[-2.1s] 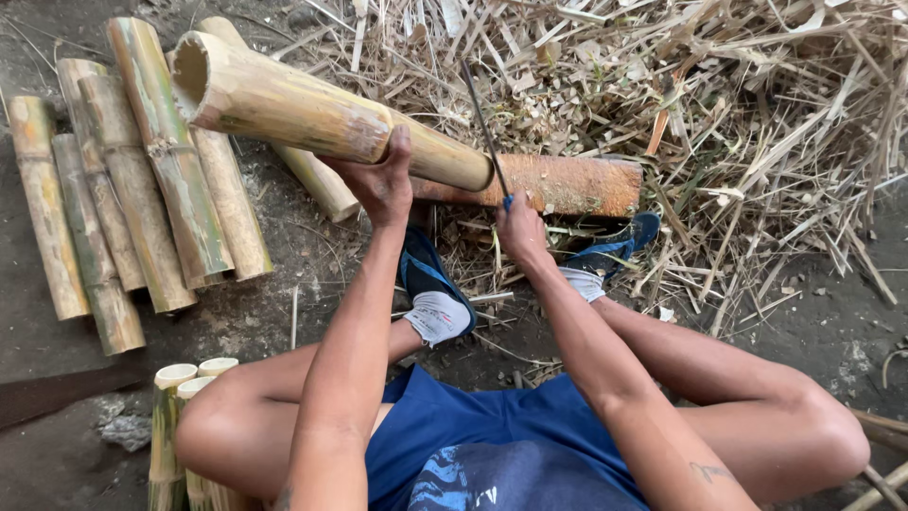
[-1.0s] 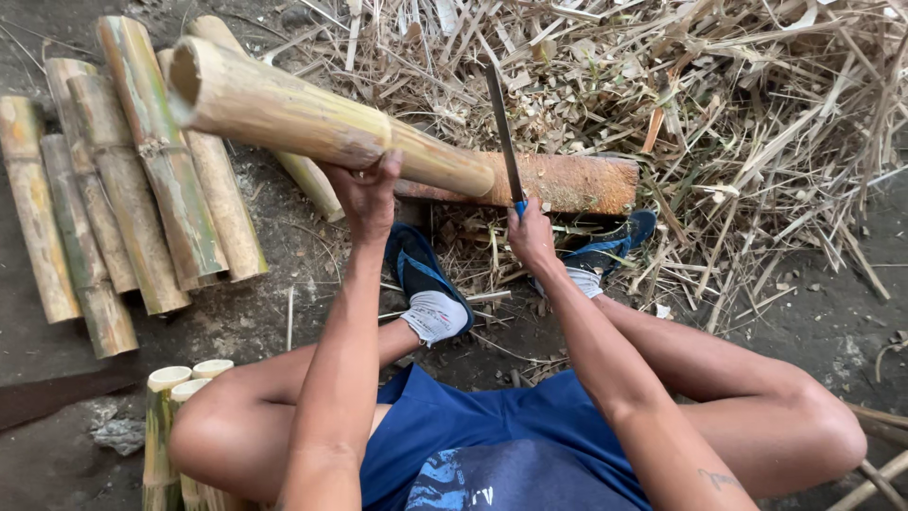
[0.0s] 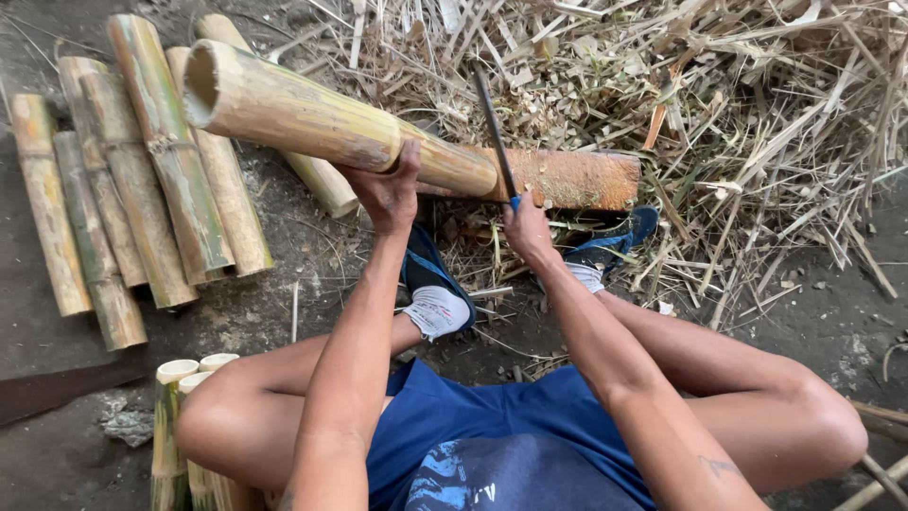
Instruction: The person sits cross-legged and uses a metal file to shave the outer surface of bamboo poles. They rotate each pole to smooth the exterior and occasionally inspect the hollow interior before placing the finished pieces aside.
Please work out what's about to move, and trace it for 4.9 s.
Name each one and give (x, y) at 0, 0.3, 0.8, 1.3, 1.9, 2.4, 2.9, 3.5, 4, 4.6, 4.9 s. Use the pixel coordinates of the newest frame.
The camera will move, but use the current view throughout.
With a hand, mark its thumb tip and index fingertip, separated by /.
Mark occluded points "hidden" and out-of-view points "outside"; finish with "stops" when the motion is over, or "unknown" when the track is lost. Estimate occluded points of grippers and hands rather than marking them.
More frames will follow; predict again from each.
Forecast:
pale shaved bamboo tube: (340, 131) (341, 136) (335, 155) (218, 205) outside outside outside outside stops
green and tan bamboo tube: (308, 163) (308, 163) (308, 163) (308, 163) (308, 163) (308, 163) (308, 163) (308, 163) (202, 180) (299, 237) (423, 279)
long metal blade with blue handle: (497, 142) (508, 94) (492, 124) (453, 156) (260, 257) (172, 280) (132, 406) (189, 251) (371, 161) (467, 118) (524, 138)
left hand: (415, 149)/(320, 137) (405, 163)/(346, 133) (394, 166)/(326, 141) (336, 157)/(259, 144) (205, 413)/(120, 395) (232, 499)/(185, 463) (263, 486)/(244, 470) (305, 330)/(283, 302) (362, 204)/(308, 205) (265, 201)/(271, 162) (316, 190)/(343, 173)
right hand: (505, 202)/(518, 203) (517, 194)/(528, 190) (508, 210)/(522, 205) (484, 224)/(498, 216) (348, 287)/(364, 277) (270, 289)/(272, 266) (189, 360)/(177, 345) (279, 246)/(265, 209) (440, 215)/(452, 196) (502, 217)/(512, 216) (539, 242)/(546, 238)

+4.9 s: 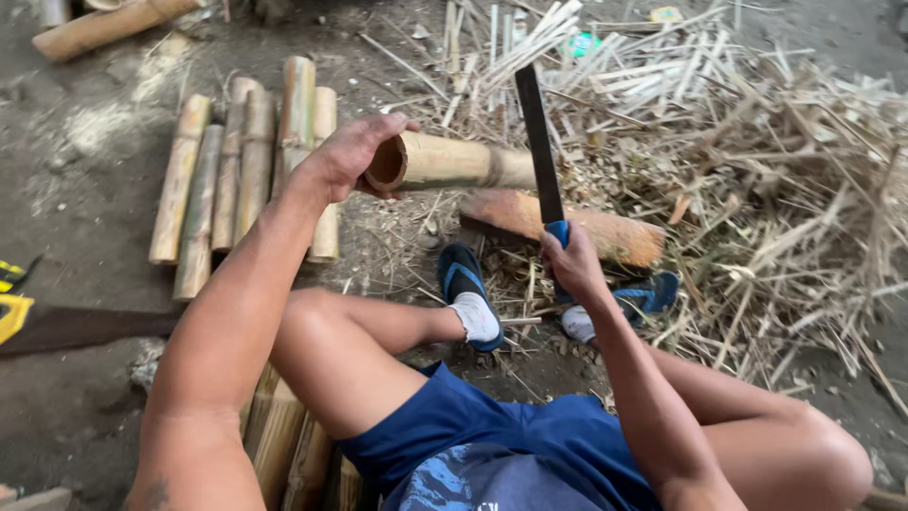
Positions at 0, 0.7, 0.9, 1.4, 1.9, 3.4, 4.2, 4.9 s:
green and tan bamboo tube: (461, 162) (540, 152) (535, 150) (521, 126) (519, 132) (543, 139) (539, 132) (534, 124)
long metal blade with blue handle: (542, 153) (593, 131) (591, 116) (574, 105) (521, 134) (528, 114) (540, 171) (543, 153)
left hand: (402, 122)/(416, 132) (538, 168)/(488, 100) (544, 158)/(486, 101) (519, 158)/(455, 104) (521, 156)/(457, 104) (519, 185)/(479, 118) (509, 193)/(452, 131) (477, 210)/(428, 141)
right hand: (543, 235)/(549, 236) (584, 256)/(597, 230) (572, 213)/(587, 198) (564, 196)/(567, 190) (539, 208)/(552, 205) (553, 210)/(564, 205) (559, 212)/(559, 227) (562, 242)/(576, 236)

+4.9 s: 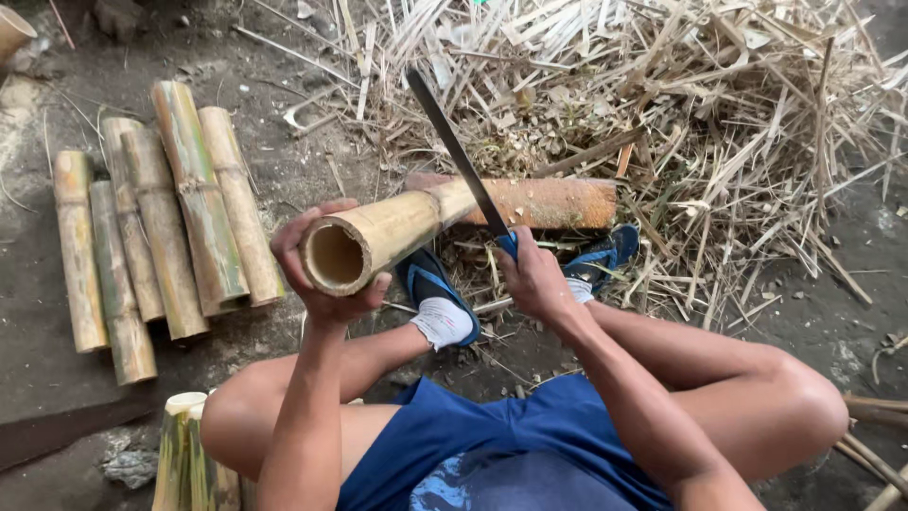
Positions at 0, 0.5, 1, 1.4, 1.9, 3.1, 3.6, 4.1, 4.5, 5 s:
green and tan bamboo tube: (394, 227) (402, 220) (407, 207) (407, 211) (402, 222) (422, 258) (415, 231) (396, 218) (400, 224) (394, 228)
long metal blade with blue handle: (460, 159) (420, 130) (408, 113) (444, 191) (470, 222) (467, 202) (453, 222) (464, 199) (405, 208) (455, 225)
left hand: (389, 273)/(308, 212) (410, 267)/(331, 206) (415, 249)/(331, 194) (417, 255)/(336, 197) (396, 253)/(320, 192) (406, 283)/(359, 238) (389, 264)/(341, 227) (358, 238)/(308, 207) (367, 248)/(319, 211) (350, 253)/(302, 221)
right hand: (502, 250)/(516, 239) (480, 235)/(492, 219) (473, 241)/(486, 218) (474, 244)/(486, 228) (505, 262)/(514, 250) (486, 250)/(490, 267) (474, 254)/(479, 263) (495, 255)/(501, 260) (470, 287)/(477, 282) (485, 284)/(486, 297)

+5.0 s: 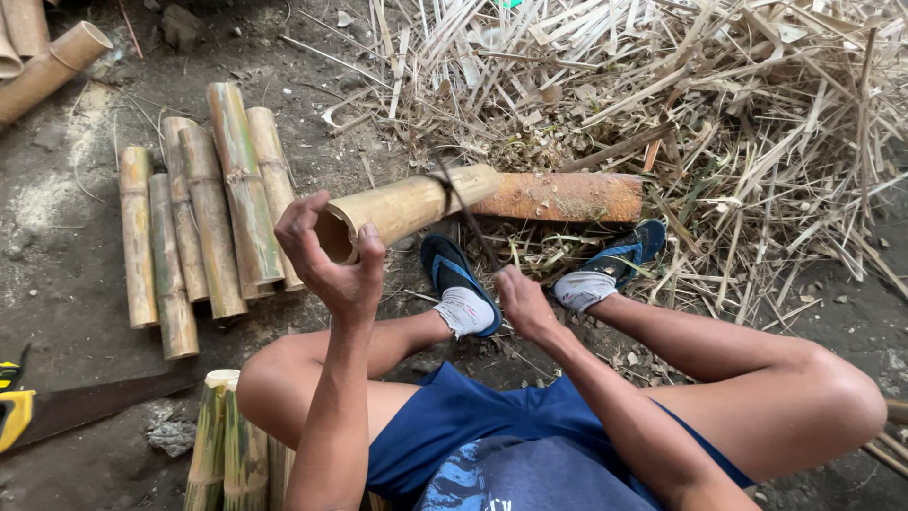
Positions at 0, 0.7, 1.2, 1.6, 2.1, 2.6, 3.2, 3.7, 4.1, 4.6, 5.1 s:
green and tan bamboo tube: (407, 206) (426, 203) (417, 206) (425, 203) (443, 205) (451, 213) (410, 186) (435, 204) (430, 203) (423, 196) (425, 190)
long metal blade with blue handle: (470, 216) (383, 178) (459, 216) (471, 176) (472, 159) (457, 157) (523, 211) (439, 150) (452, 160) (412, 162) (507, 208)
left hand: (366, 228)/(323, 196) (410, 234)/(376, 193) (405, 228)/(367, 198) (417, 234)/(387, 192) (441, 251)/(422, 216) (445, 264)/(436, 233) (403, 199)/(335, 150) (436, 240)/(417, 208) (428, 231)/(406, 201) (413, 221)/(383, 193) (411, 211)/(379, 175)
right hand: (498, 272)/(499, 286) (478, 270)/(483, 272) (482, 251)/(484, 256) (503, 242)/(508, 259) (509, 241)/(511, 263) (512, 260)/(517, 274) (531, 258)/(539, 271) (502, 270)/(501, 267) (499, 248)/(503, 266) (481, 253)/(485, 261) (521, 252)/(523, 273)

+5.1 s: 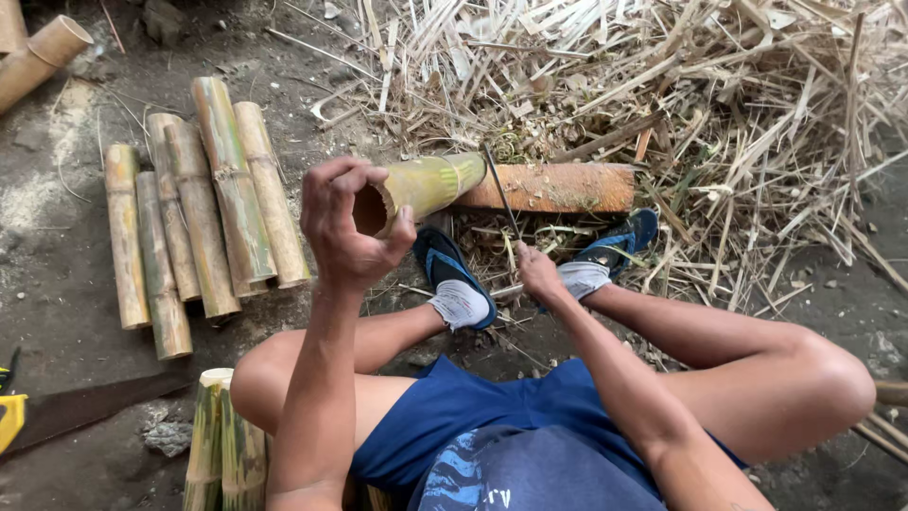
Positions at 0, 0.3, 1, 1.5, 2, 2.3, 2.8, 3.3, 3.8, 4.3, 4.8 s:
green and tan bamboo tube: (420, 185) (433, 182) (440, 209) (419, 204) (416, 200) (415, 185) (442, 180) (437, 195) (425, 177) (436, 179) (440, 191)
long metal blade with blue handle: (504, 202) (495, 168) (410, 173) (462, 167) (510, 196) (482, 197) (496, 176) (465, 156) (454, 146) (489, 175) (479, 164)
left hand: (405, 207)/(373, 170) (426, 191)/(388, 142) (428, 229)/(390, 193) (407, 218)/(364, 188) (392, 211)/(349, 183) (389, 191)/(355, 152) (432, 212)/(424, 160) (438, 215)/(415, 180) (421, 188)/(391, 152) (414, 189)/(401, 153) (427, 204)/(415, 191)
right hand: (518, 246)/(520, 266) (521, 237)/(523, 255) (486, 272)/(490, 275) (485, 241)/(486, 252) (523, 239)/(531, 261) (511, 260)/(518, 268) (513, 241)/(519, 249) (494, 222)/(495, 242) (485, 226)/(488, 250) (509, 226)/(514, 249) (498, 221)/(500, 247)

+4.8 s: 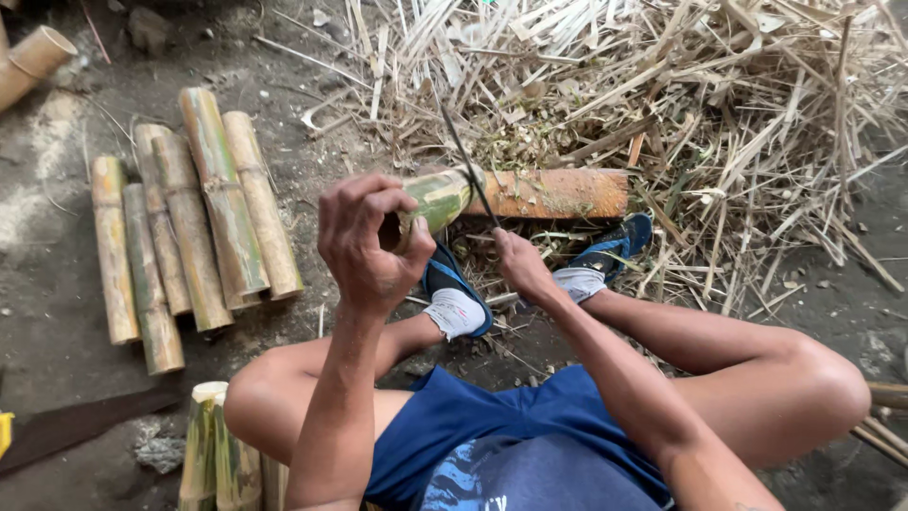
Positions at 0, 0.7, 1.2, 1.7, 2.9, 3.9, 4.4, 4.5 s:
green and tan bamboo tube: (431, 200) (424, 206) (442, 212) (435, 211) (396, 183) (331, 123) (314, 106) (310, 103)
long metal blade with blue handle: (471, 168) (492, 202) (474, 202) (446, 213) (501, 215) (493, 171) (465, 153) (461, 133)
left hand: (418, 213)/(406, 201) (395, 218)/(362, 178) (423, 237)/(395, 208) (413, 233)/(392, 207) (344, 165)/(254, 113) (380, 135)/(312, 133) (363, 116)/(296, 120) (366, 115)/(296, 114)
right hand: (490, 225)/(494, 250) (505, 243)/(507, 261) (497, 238)/(490, 256) (483, 251)/(489, 267) (524, 253)/(526, 277) (506, 234)/(516, 228) (485, 211)/(495, 203) (486, 201)/(496, 193)

